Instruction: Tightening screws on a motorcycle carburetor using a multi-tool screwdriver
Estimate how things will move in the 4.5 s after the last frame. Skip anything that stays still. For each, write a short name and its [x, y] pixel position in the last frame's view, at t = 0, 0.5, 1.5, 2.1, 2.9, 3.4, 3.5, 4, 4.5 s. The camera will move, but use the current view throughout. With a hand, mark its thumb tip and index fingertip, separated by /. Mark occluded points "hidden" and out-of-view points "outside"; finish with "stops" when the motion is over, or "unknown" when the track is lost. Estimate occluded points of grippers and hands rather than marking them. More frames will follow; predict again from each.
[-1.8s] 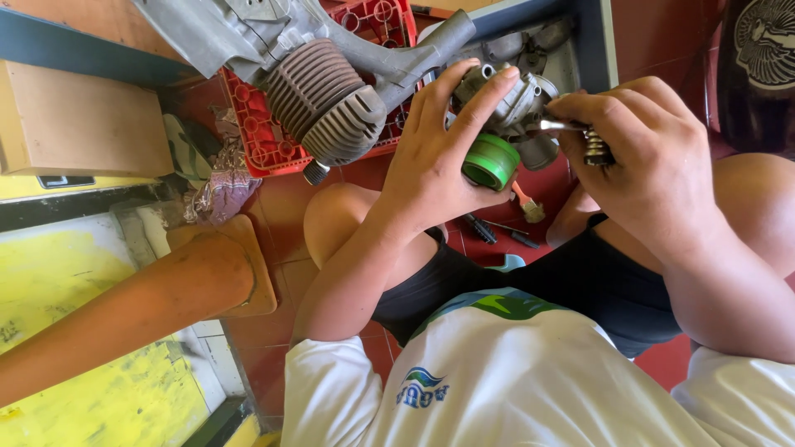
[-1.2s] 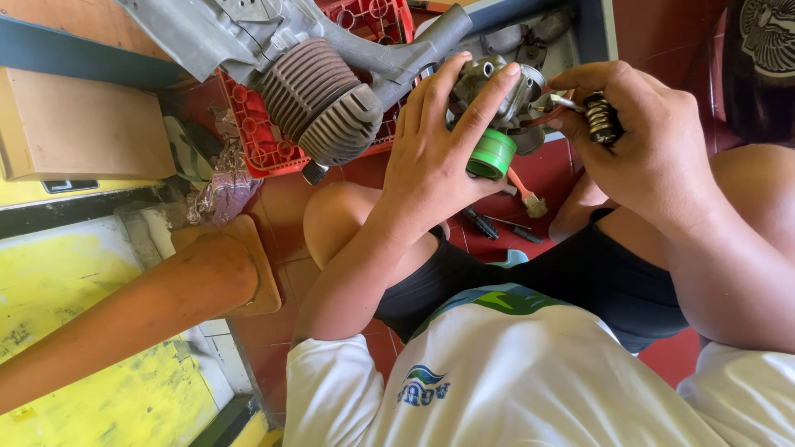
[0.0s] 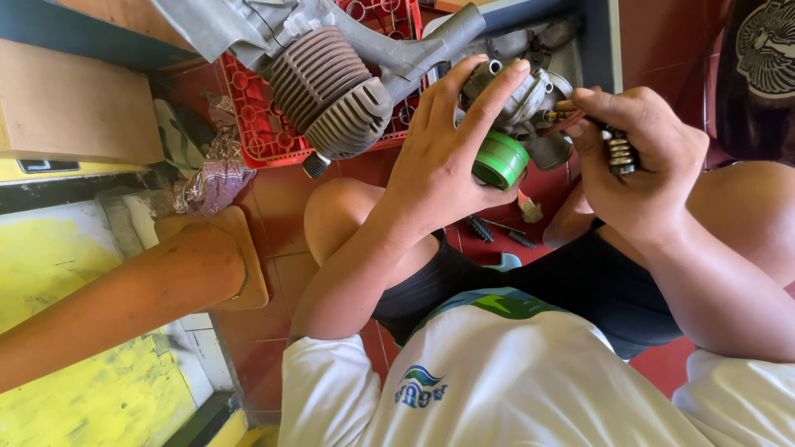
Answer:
grey metal carburetor with green cap and red hose: [513, 106] [511, 108] [516, 112] [514, 119] [524, 115] [530, 113] [531, 115] [546, 115] [545, 118]
black folding multi-tool screwdriver: [619, 151] [614, 141] [598, 154] [607, 160] [639, 148] [624, 144] [623, 147] [647, 142] [620, 148]
left hand: [519, 176]/[519, 75] [513, 165]/[516, 81] [520, 168]/[530, 88] [508, 184]/[534, 92] [516, 188]/[559, 105] [530, 155]/[567, 118] [531, 155]/[568, 121] [553, 150]/[582, 123] [560, 164]/[582, 131]
right hand: [575, 113]/[579, 101] [569, 117]/[572, 106] [591, 118]/[572, 111] [580, 129]/[561, 124] [577, 140]/[591, 127] [581, 130]/[591, 117] [584, 128]/[591, 118] [587, 135]/[600, 112] [590, 123]/[589, 124]

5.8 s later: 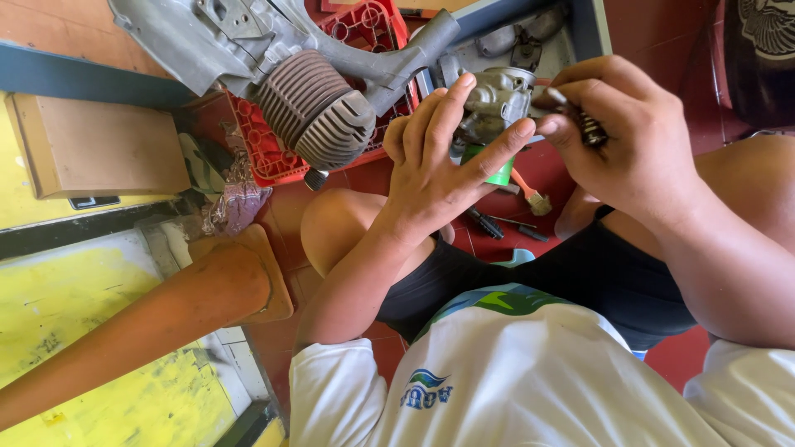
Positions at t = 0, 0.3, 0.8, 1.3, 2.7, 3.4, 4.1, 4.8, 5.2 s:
grey metal carburetor with green cap and red hose: [499, 107] [501, 109] [494, 107] [490, 113] [472, 103] [490, 117] [500, 112] [503, 115] [508, 124]
black folding multi-tool screwdriver: [591, 130] [596, 133] [606, 129] [600, 135] [630, 114] [614, 146] [606, 140] [611, 139] [605, 153]
left hand: [523, 130]/[527, 124] [526, 137]/[528, 132] [520, 134]/[519, 131] [520, 138]/[519, 139] [526, 174]/[482, 114] [517, 149]/[513, 148] [536, 195]/[525, 132] [535, 177]/[528, 138] [537, 173]/[532, 158]
right hand: [540, 114]/[549, 99] [545, 117]/[559, 123] [543, 123]/[560, 113] [548, 117]/[558, 103] [560, 112]/[579, 62] [553, 130]/[559, 127] [546, 134]/[559, 130] [551, 134]/[560, 105] [550, 136]/[562, 130]

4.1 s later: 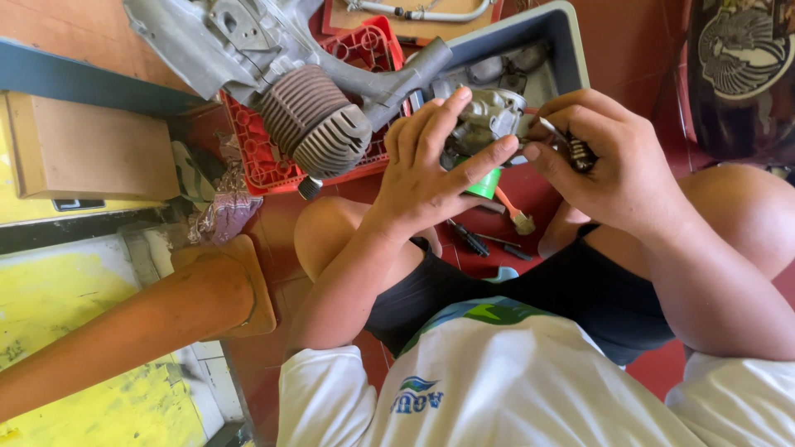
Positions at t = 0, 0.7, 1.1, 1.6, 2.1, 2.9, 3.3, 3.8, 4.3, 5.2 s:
grey metal carburetor with green cap and red hose: [487, 127] [490, 129] [494, 137] [491, 120] [489, 120] [492, 132] [520, 95] [512, 100] [482, 126] [372, 90]
black folding multi-tool screwdriver: [580, 154] [584, 153] [579, 165] [581, 146] [576, 138] [581, 160] [616, 125] [610, 117] [568, 133] [515, 200]
left hand: [519, 204]/[510, 144] [518, 187]/[512, 148] [520, 183]/[515, 166] [518, 163]/[518, 141] [514, 188]/[480, 122] [506, 187]/[446, 110] [510, 216]/[483, 103] [433, 123]/[445, 93] [450, 135]/[449, 76] [320, 117]/[309, 59]
right hand: [528, 147]/[539, 144] [532, 147]/[540, 121] [531, 149]/[542, 144] [530, 146]/[546, 124] [522, 140]/[532, 118] [525, 185]/[531, 122] [558, 115]/[576, 113] [550, 114]/[574, 105] [510, 129]/[527, 118] [485, 193]/[462, 160]

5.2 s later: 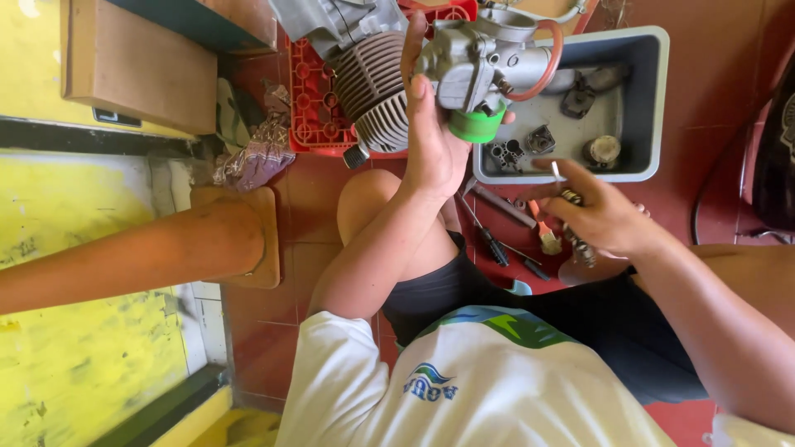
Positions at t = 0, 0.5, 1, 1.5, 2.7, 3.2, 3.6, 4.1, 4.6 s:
grey metal carburetor with green cap and red hose: [478, 68] [460, 81] [462, 82] [483, 75] [522, 81] [531, 93] [534, 101] stops
black folding multi-tool screwdriver: [575, 217] [566, 203] [558, 202] [581, 187] [613, 177] [612, 181] [613, 185] [612, 172] [623, 176]
left hand: [422, 83]/[418, 19] [398, 94]/[407, 24] [409, 100]/[404, 25] [448, 103]/[421, 27] [518, 122]/[461, 32] [542, 150]/[475, 45] [542, 165]/[473, 55] [538, 163]/[472, 52] [545, 156]/[484, 46]
right hand: [546, 202]/[529, 164] [546, 216]/[547, 188] [555, 216]/[558, 193] [561, 197]/[571, 170] [588, 193]/[613, 121] [587, 200]/[611, 125] [594, 203]/[612, 127] [604, 184]/[595, 170] [582, 199]/[629, 127]

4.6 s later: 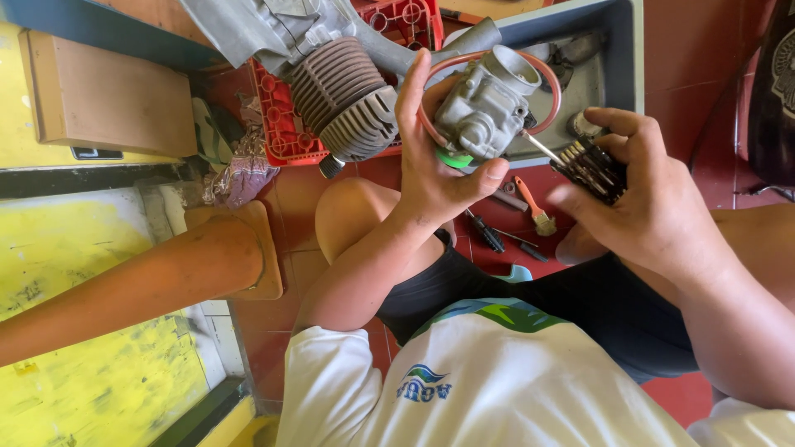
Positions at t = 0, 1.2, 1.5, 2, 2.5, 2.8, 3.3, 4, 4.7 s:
grey metal carburetor with green cap and red hose: [487, 107] [477, 99] [478, 102] [474, 98] [475, 107] [471, 107] [484, 114] [510, 133] [477, 98]
black folding multi-tool screwdriver: [594, 170] [559, 171] [563, 180] [558, 172] [569, 172] [567, 163] [565, 180] [570, 199] [597, 164]
left hand: [503, 166]/[425, 59] [494, 153]/[415, 54] [497, 149]/[417, 50] [484, 142]/[411, 45] [494, 154]/[409, 53] [488, 157]/[404, 53] [500, 167]/[428, 62] [529, 194]/[452, 86] [485, 144]/[406, 47]
right hand: [554, 198]/[596, 117] [565, 186]/[546, 138] [579, 173]/[562, 151] [575, 162]/[554, 147] [548, 195]/[578, 147] [563, 174]/[550, 136] [571, 172]/[564, 156] [543, 213]/[548, 179] [571, 183]/[598, 131]

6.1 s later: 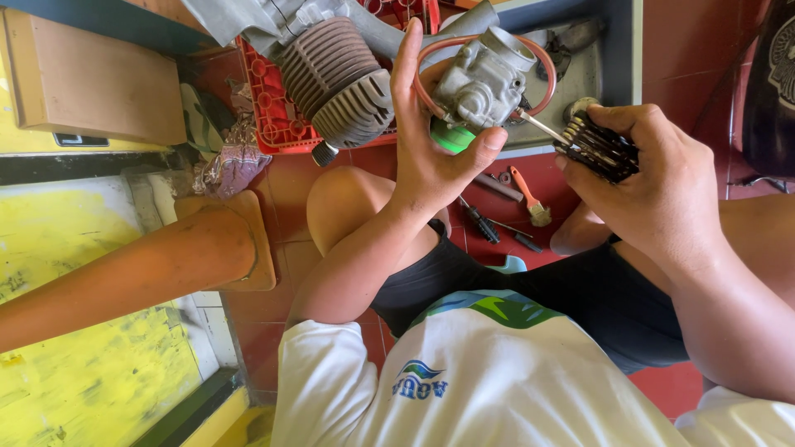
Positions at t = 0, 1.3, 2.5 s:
left hand: [499, 135]/[413, 27] [506, 138]/[424, 33] [488, 117]/[426, 27]

